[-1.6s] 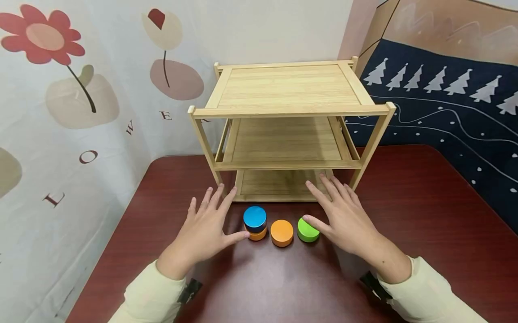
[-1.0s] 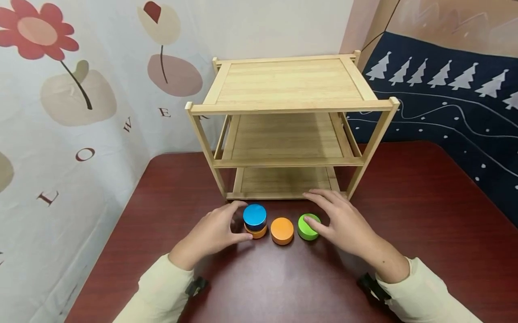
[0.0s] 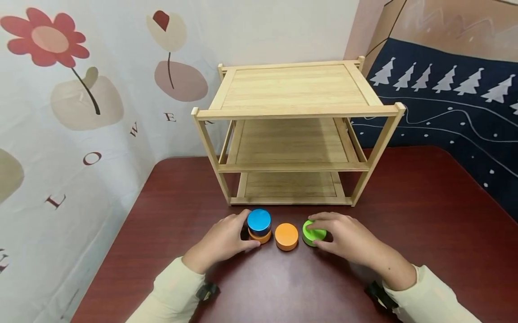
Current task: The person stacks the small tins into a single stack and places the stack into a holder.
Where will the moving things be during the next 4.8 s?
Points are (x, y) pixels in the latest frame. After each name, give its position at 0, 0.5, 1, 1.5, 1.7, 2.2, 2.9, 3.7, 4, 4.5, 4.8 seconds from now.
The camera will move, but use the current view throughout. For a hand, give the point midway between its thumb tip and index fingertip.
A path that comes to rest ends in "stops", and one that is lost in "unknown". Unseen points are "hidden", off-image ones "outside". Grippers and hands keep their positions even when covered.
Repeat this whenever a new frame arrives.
green tin: (313, 233) (312, 233) (313, 233) (313, 233) (312, 233) (314, 232) (310, 227) (296, 220) (293, 219) (288, 216) (284, 215)
right hand: (304, 238) (304, 241) (305, 241) (304, 240) (305, 240) (306, 239) (300, 234) (286, 226) (283, 225) (279, 223) (275, 222)

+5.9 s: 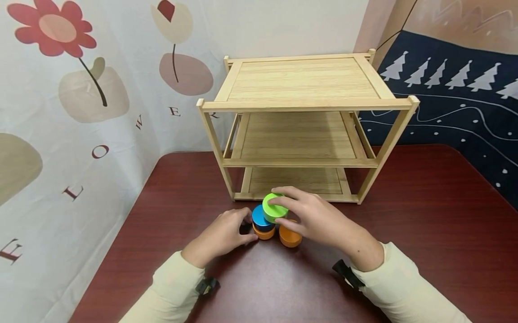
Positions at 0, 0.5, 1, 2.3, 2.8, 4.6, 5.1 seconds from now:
green tin: (275, 208) (268, 210) (266, 209) stops
right hand: (265, 215) (259, 217) (256, 216) (259, 214) (272, 215) (279, 235) (279, 236)

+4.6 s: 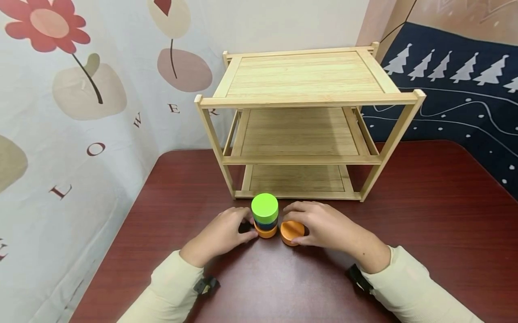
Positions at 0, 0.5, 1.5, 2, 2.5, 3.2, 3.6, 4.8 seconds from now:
orange tin: (292, 233) (292, 232) (291, 227) (292, 227) (292, 224) (292, 220) (292, 218) (294, 213)
right hand: (281, 233) (281, 234) (283, 232) (283, 231) (283, 229) (283, 225) (282, 224) (284, 220)

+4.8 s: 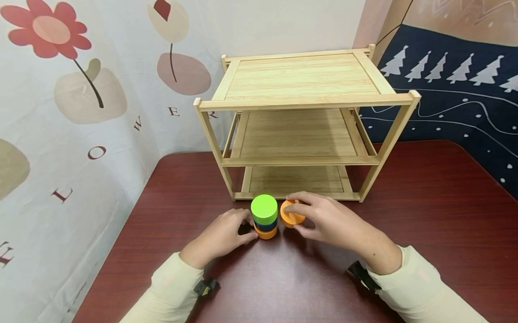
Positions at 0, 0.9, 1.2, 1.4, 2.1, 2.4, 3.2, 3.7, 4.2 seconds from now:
orange tin: (293, 214) (294, 209) (292, 208) (293, 206) (285, 201) (283, 199) (270, 197) (264, 199) (262, 200)
right hand: (283, 221) (284, 216) (283, 215) (284, 213) (275, 207) (272, 204) (259, 204) (252, 203) (251, 205)

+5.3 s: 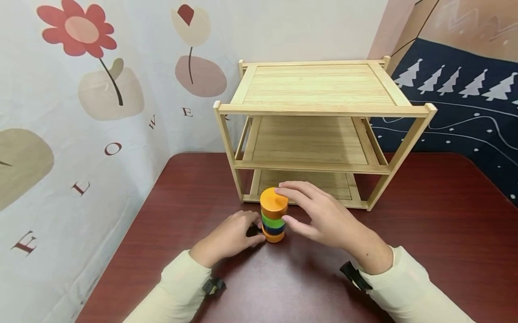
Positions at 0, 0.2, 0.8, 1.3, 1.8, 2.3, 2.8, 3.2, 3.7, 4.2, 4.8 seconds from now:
right hand: (272, 205) (273, 205) (283, 198) (288, 197) (288, 200) (285, 206) (281, 215) (278, 221) (276, 229) (270, 231) (265, 230)

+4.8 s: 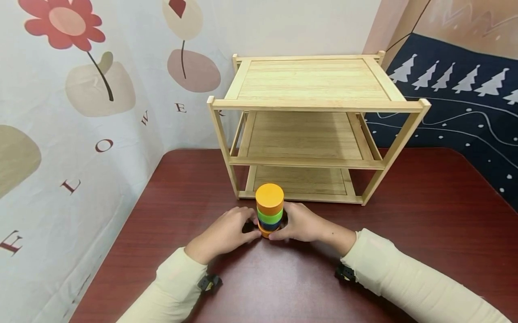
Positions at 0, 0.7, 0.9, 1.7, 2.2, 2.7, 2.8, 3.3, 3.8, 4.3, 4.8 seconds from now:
green tin: (270, 217) (270, 217) (270, 217) (270, 217) (273, 217) (278, 215) (280, 215) (286, 214) (290, 213) stops
orange tin: (270, 199) (270, 199) (270, 200) (269, 200) (272, 200) (279, 197) (281, 197) (287, 195) (290, 193) (290, 189) (291, 187)
blue tin: (270, 227) (270, 227) (270, 227) (271, 227) (273, 227) (278, 225) (280, 225) (286, 224) (289, 223) stops
orange tin: (269, 234) (268, 234) (268, 234) (267, 234) (269, 233) (273, 232) (275, 231) (280, 231) (284, 230) stops
left hand: (251, 231) (251, 230) (251, 230) (251, 231) (251, 230) (253, 212) (252, 209) (251, 200) (265, 198) (271, 197) (275, 197)
right hand: (260, 226) (260, 227) (260, 227) (259, 227) (262, 227) (266, 224) (268, 224) (275, 224) (279, 222) stops

